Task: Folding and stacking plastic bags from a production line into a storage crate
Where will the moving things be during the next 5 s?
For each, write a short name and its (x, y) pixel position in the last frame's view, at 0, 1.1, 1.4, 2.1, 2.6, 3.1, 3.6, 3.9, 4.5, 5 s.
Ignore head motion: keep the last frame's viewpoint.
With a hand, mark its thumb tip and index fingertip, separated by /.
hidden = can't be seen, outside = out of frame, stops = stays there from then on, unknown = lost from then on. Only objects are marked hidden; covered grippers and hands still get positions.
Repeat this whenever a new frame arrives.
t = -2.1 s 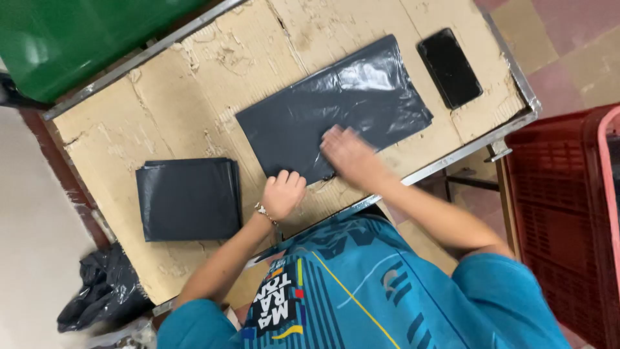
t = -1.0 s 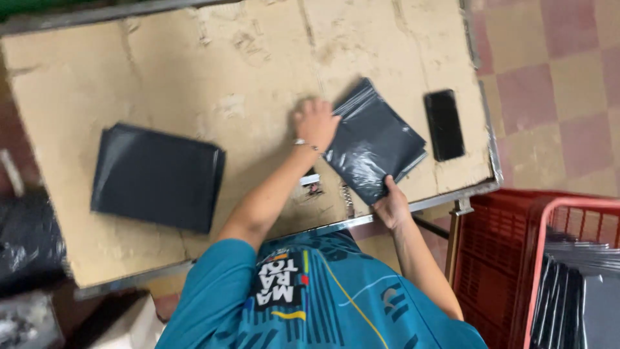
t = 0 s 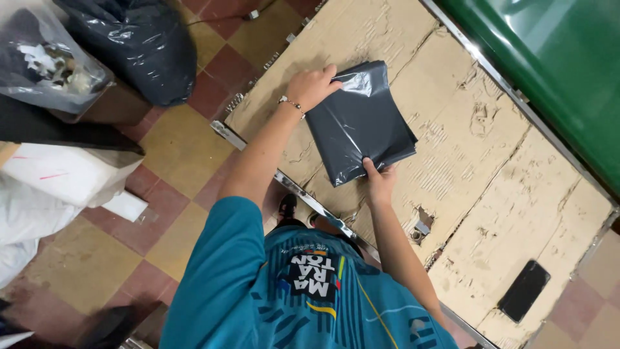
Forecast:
folded black plastic bag: hidden (351, 143) (439, 255) hidden hidden hidden hidden hidden hidden hidden
black plastic bag: (360, 122) (412, 182) outside outside outside outside outside hidden hidden hidden
left hand: (341, 85)/(326, 76) (379, 132)/(385, 116) (526, 314)/(531, 319) outside outside outside outside/(412, 345) (382, 273)/(383, 270) (385, 193)/(381, 190) (392, 167)/(389, 161)
right hand: (367, 158)/(373, 152) (396, 178)/(441, 164) (477, 320)/(496, 307) outside outside outside outside (481, 293)/(486, 286) (464, 250)/(480, 248) (484, 229)/(494, 228)

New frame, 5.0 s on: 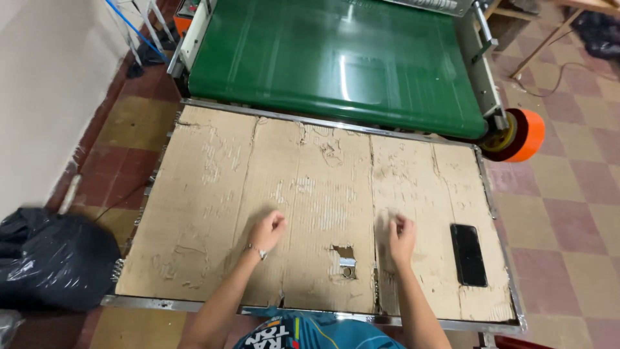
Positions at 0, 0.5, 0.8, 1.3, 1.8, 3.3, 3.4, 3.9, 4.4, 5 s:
black plastic bag: hidden hidden (292, 13) (272, 67) (250, 153) (256, 171) (256, 173) (255, 248) (268, 190) (275, 180)
black plastic bag: hidden hidden (398, 31) (400, 87) (405, 158) stops
left hand: (286, 223)/(283, 220) (281, 146)/(281, 147) (271, 108)/(276, 118) (248, 112)/(249, 125) (246, 241)/(235, 222) (176, 218)/(174, 228) (186, 225)/(178, 229) outside/(86, 320) (188, 142)/(178, 129) (214, 160)/(204, 146)
right hand: (391, 221)/(397, 215) (389, 157)/(385, 156) (387, 138)/(379, 136) (386, 140)/(383, 144) (332, 201)/(312, 204) (318, 233)/(314, 228) (306, 227)/(315, 217) outside/(384, 339) (343, 154)/(354, 154) (314, 143)/(324, 118)

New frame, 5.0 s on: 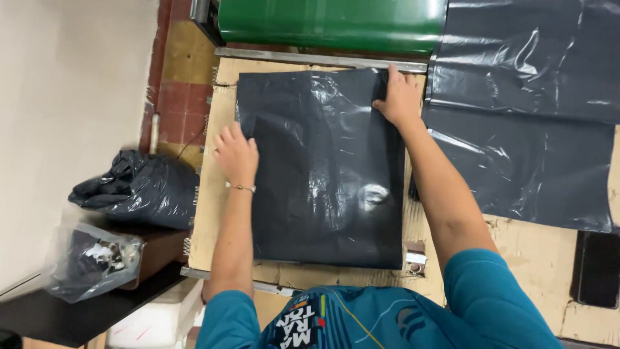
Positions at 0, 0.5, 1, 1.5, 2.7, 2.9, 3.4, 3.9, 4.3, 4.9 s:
black plastic bag: (323, 167) (310, 207) (312, 217) (310, 225) (329, 226) (286, 214) (279, 215) stops
black plastic bag: (523, 102) (523, 102) (523, 102) (523, 102) (523, 102) (523, 102) (505, 75) (494, 82) (523, 95) (461, 264)
left hand: (252, 141)/(237, 127) (234, 150)/(273, 154) (249, 186)/(236, 168) (315, 214)/(308, 186) (287, 209)/(276, 212) (247, 197)/(234, 191) (443, 226)/(459, 199) (457, 218)/(455, 181) (425, 221)/(418, 210) outside
right hand: (376, 105)/(392, 66) (379, 199)/(365, 194) (383, 257)/(375, 244) (289, 219)/(298, 185) (361, 255)/(355, 253) (419, 269)/(417, 257) (567, 194)/(610, 197) (578, 170)/(608, 157) outside outside

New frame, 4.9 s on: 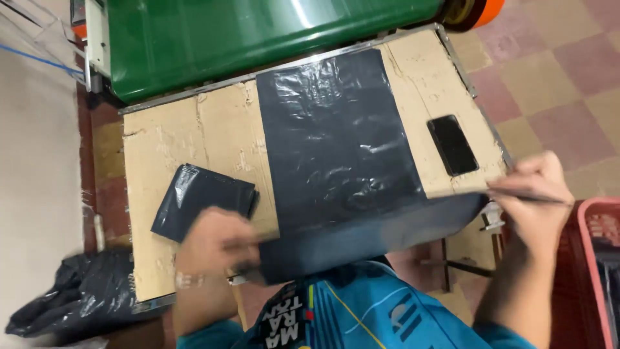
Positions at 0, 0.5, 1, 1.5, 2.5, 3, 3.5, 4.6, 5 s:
black plastic bag: (341, 170) (335, 138) (334, 137) (332, 138) (344, 169) (376, 183) (387, 179) (209, 213) (199, 210)
left hand: (262, 254)/(257, 252) (273, 154)/(279, 159) (277, 158)/(263, 157) (268, 136)/(297, 142) (311, 226)/(305, 214) (345, 151)/(347, 179) (356, 159)/(339, 155) (167, 204)/(157, 206) (195, 208)/(166, 192)
right hand: (486, 187)/(496, 177) (373, 67)/(378, 63) (366, 73)/(377, 55) (369, 78)/(371, 70) (365, 223)/(358, 192) (381, 227)/(378, 236) (410, 205)/(405, 214) (233, 217)/(238, 212) (198, 270)/(185, 249)

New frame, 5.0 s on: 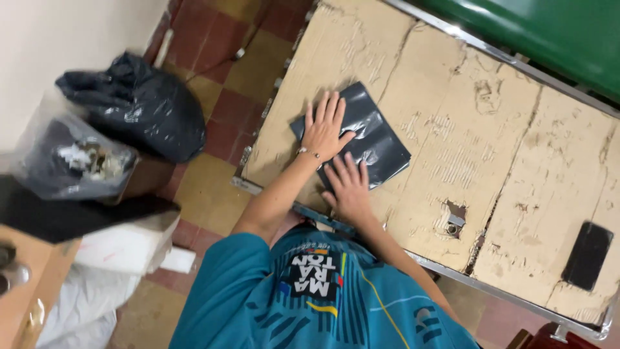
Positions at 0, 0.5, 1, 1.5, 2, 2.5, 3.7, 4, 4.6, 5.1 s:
black plastic bag: (356, 139) (354, 148) (467, 284) outside outside hidden hidden hidden hidden hidden
black plastic bag: hidden hidden hidden hidden hidden outside outside outside outside (575, 136)
left hand: (354, 135)/(343, 100) (366, 118)/(361, 103) (529, 333)/(549, 312) outside outside (444, 302)/(452, 292) (412, 62)/(410, 59) (417, 32)/(412, 35) (382, 41)/(370, 55) (300, 221)/(283, 194)
right hand: (321, 192)/(325, 166) (368, 179)/(398, 150) (497, 318)/(510, 304) outside outside (608, 335)/outside (535, 113)/(531, 116) (552, 85)/(542, 87) (524, 142)/(520, 143) (450, 178)/(451, 173)

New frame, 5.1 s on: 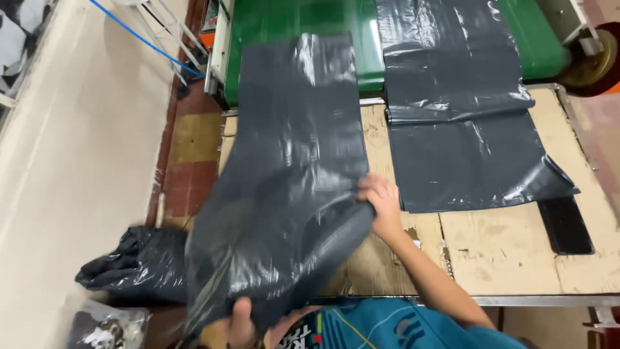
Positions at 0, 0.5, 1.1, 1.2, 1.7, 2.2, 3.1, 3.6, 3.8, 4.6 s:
black plastic bag: (286, 179) (300, 196) (302, 180) (301, 177) (300, 174) (295, 164) (306, 149) (303, 161) (302, 162) (302, 199)
left hand: (243, 302)/(224, 285) (258, 178)/(238, 163) (252, 249)/(249, 252) (252, 250)/(248, 252) (257, 254)/(250, 256) (297, 215)/(287, 202) (264, 153)/(292, 160) (272, 158)/(290, 164) (270, 158)/(289, 164) (255, 199)/(245, 192)
right hand: (359, 204)/(358, 200) (369, 182)/(371, 185) (386, 209)/(390, 212) (396, 212)/(401, 207) (381, 234)/(390, 235) (350, 211)/(352, 202) (340, 127)/(342, 117) (339, 131)/(362, 120) (337, 121)/(346, 111) (373, 214)/(374, 214)

